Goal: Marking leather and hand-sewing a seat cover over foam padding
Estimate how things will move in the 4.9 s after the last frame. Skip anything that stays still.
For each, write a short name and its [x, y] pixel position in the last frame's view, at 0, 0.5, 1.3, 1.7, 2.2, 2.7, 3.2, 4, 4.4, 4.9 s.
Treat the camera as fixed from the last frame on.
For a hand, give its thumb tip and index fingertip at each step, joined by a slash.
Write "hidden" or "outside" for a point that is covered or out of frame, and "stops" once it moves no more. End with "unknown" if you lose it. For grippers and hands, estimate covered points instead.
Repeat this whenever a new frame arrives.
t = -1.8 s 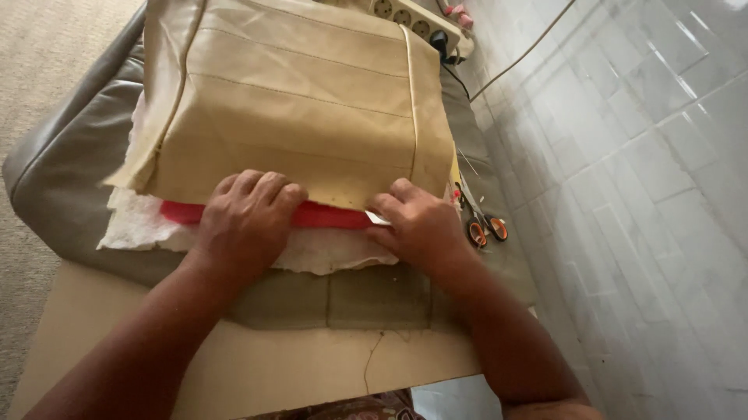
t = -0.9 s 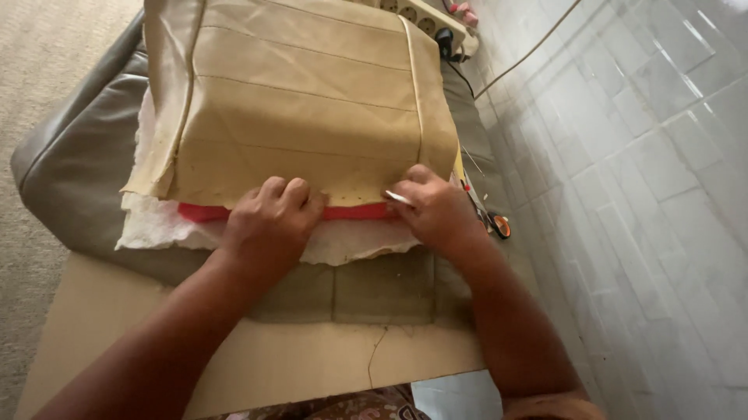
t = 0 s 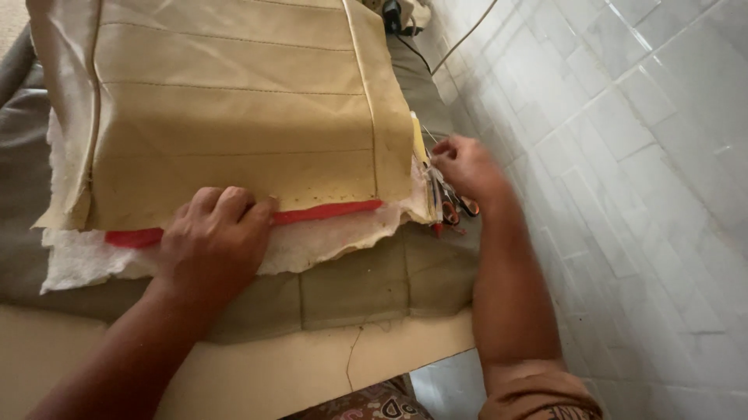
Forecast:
white padding sheet: [286, 247] [292, 250] [289, 209] [292, 208] [250, 219] [245, 216] [254, 215] [240, 235] [247, 238] [246, 231]
left hand: [261, 217]/[262, 216] [278, 218]/[270, 212] [281, 195]/[261, 211] [281, 188]/[258, 199] [210, 281]/[202, 221] [192, 208]/[176, 208] [184, 218]/[189, 219] [335, 235]/[323, 253] [367, 303]/[364, 315] [363, 265]/[377, 237]
right hand: [437, 163]/[433, 154] [325, 253]/[326, 244] [319, 191]/[318, 183] [301, 188]/[314, 178] [297, 189]/[320, 185] [304, 187]/[312, 180] [315, 183]/[310, 179] [369, 199]/[363, 193] [361, 201]/[361, 196] [436, 151]/[436, 145]

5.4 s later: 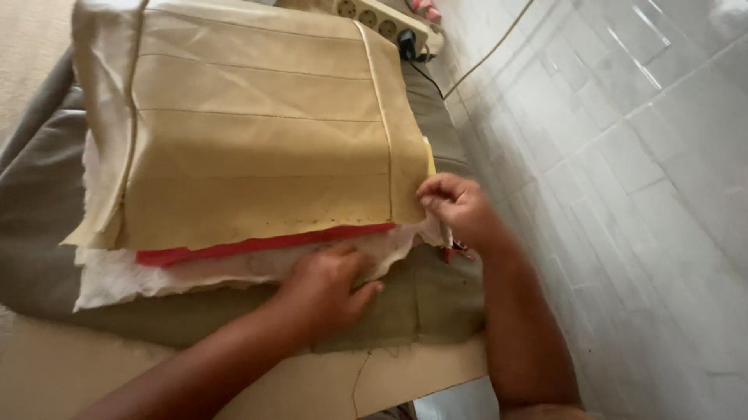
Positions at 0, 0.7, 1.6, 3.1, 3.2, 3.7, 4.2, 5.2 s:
long sewing needle with thread: [423, 201] [433, 211] [437, 220] [404, 223] [403, 226] [445, 209] [409, 253] [334, 346]
left hand: [378, 286]/[370, 268] [407, 227]/[403, 228] [405, 230]/[399, 228] [384, 220]/[398, 229] [384, 218]/[398, 230] [390, 215]/[402, 237] [372, 209]/[390, 218] [361, 249]/[370, 254]
right hand: [424, 201]/[421, 192] [450, 219]/[443, 209] [463, 224]/[452, 221] [417, 220]/[409, 217] [410, 222]/[403, 217] [421, 198]/[420, 192] [340, 278]/[327, 278] [344, 338]/[344, 341]

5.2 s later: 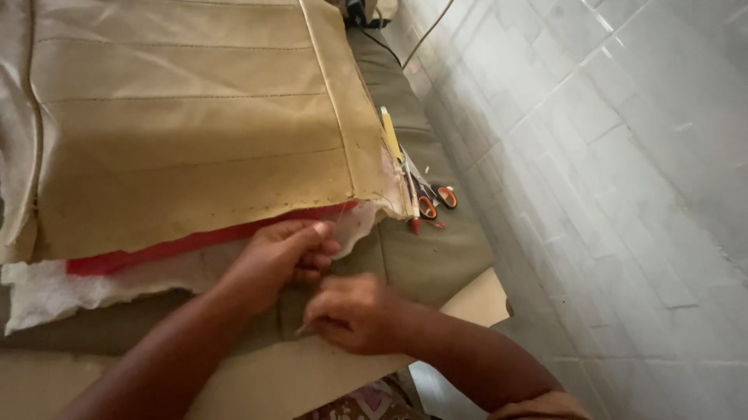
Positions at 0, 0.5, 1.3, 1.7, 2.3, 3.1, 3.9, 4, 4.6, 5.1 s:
tan leather seat cover: [187, 114] [187, 114] [189, 111] [189, 112] [186, 114] [188, 112] [180, 115] [182, 113] [177, 116] [179, 102]
long sewing needle with thread: [303, 330] [315, 388] [344, 197] [334, 204] [326, 206] [306, 206] [269, 258] [277, 248] hidden hidden
left hand: [323, 229]/[334, 233] [328, 253]/[339, 252] [310, 203]/[316, 220] [313, 206]/[320, 220] [311, 204]/[325, 220] [313, 209]/[320, 223] [283, 218]/[291, 233] [275, 217]/[283, 233] [318, 219]/[319, 235] [278, 192]/[307, 214]
right hand: [312, 321]/[311, 324] [320, 386]/[323, 384] [373, 198]/[363, 200] [356, 202]/[348, 204] [344, 195]/[332, 198] [303, 207]/[308, 197] [267, 257]/[276, 252] [276, 251]/[282, 243] [323, 235]/[311, 261] [321, 208]/[312, 166]

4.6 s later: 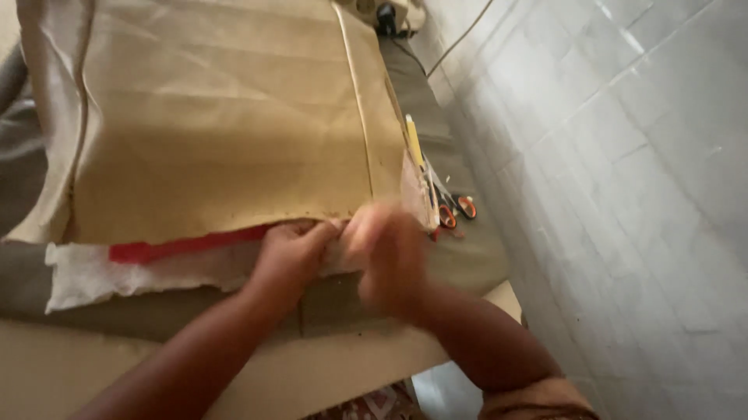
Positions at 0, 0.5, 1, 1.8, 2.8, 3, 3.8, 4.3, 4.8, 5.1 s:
tan leather seat cover: [222, 114] [224, 101] [222, 72] [220, 59] [220, 60] [219, 64] [216, 72] stops
long sewing needle with thread: hidden hidden hidden hidden [337, 286] [331, 258] [328, 185] [322, 186] stops
left hand: [345, 222]/[344, 238] [309, 193]/[333, 216] [318, 181]/[330, 200] [360, 262]/[364, 272] [325, 202]/[327, 235] [305, 188]/[328, 211] [309, 200]/[320, 215] [295, 193]/[317, 212] stops
right hand: [359, 237]/[344, 262] [347, 211]/[342, 170] [348, 171]/[338, 151] [489, 77]/[480, 73] [367, 277]/[369, 270] [368, 269]/[344, 254] [365, 184]/[343, 180] [355, 185]/[336, 183] [339, 180]/[324, 182] [350, 183]/[338, 179]

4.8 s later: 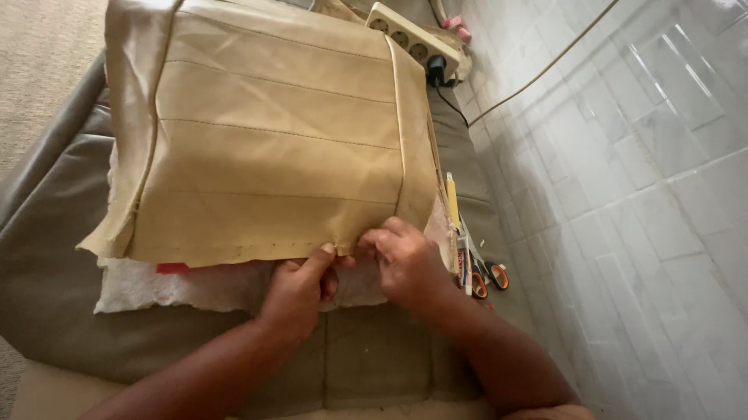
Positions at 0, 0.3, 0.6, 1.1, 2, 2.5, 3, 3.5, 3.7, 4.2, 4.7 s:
long sewing needle with thread: [353, 249] [357, 251] [350, 254] hidden hidden [375, 308] [365, 322] [373, 257] [373, 250] [358, 277] [399, 233]
left hand: [331, 246]/[349, 266] [328, 247]/[346, 269] [331, 247]/[346, 268] [338, 247]/[334, 273] [335, 250]/[344, 277] [404, 339]/[389, 348] [343, 277]/[360, 274] [372, 305]/[358, 327] [356, 300]/[351, 319] [333, 277]/[339, 292] [376, 347]/[380, 357]
right hand: [377, 245]/[363, 246] [388, 248]/[377, 243] [384, 256]/[369, 253] [340, 248]/[342, 243] [328, 370]/[305, 368] [382, 273]/[384, 266] [376, 325]/[388, 320] [374, 266]/[377, 261] [370, 264]/[377, 251] [376, 285]/[365, 280] [402, 252]/[398, 236]

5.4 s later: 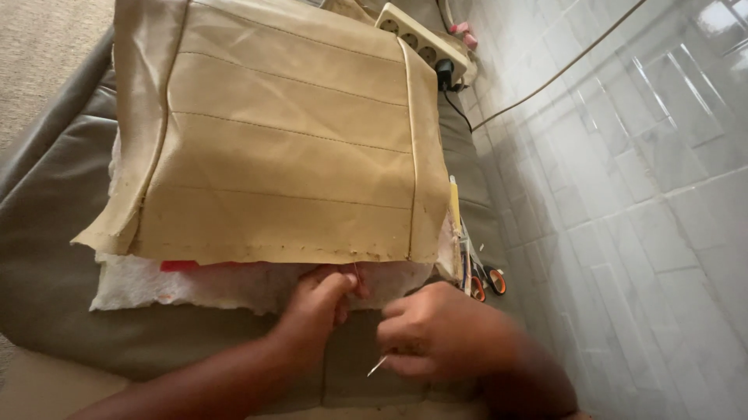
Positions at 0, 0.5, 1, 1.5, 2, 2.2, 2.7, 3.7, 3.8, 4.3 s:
long sewing needle with thread: [378, 365] [384, 270] [395, 238] [346, 256] [339, 251] [334, 252] [326, 252] hidden hidden [314, 262]
left hand: [354, 283]/[360, 298] [336, 263]/[346, 285] [352, 277]/[354, 293] [321, 252]/[319, 270] [315, 254]/[312, 279] [311, 252]/[308, 276] [306, 250]/[315, 270] [309, 247]/[312, 268] [309, 248]/[311, 267] [298, 247]/[306, 266]
right hand: [383, 361]/[410, 351] [414, 282]/[385, 279] [389, 241]/[384, 238] [370, 255]/[360, 250] [372, 258]/[358, 254] [363, 253]/[345, 252] [332, 251]/[333, 246] [337, 410]/[326, 393] [333, 306]/[333, 297] [312, 268]/[324, 256]

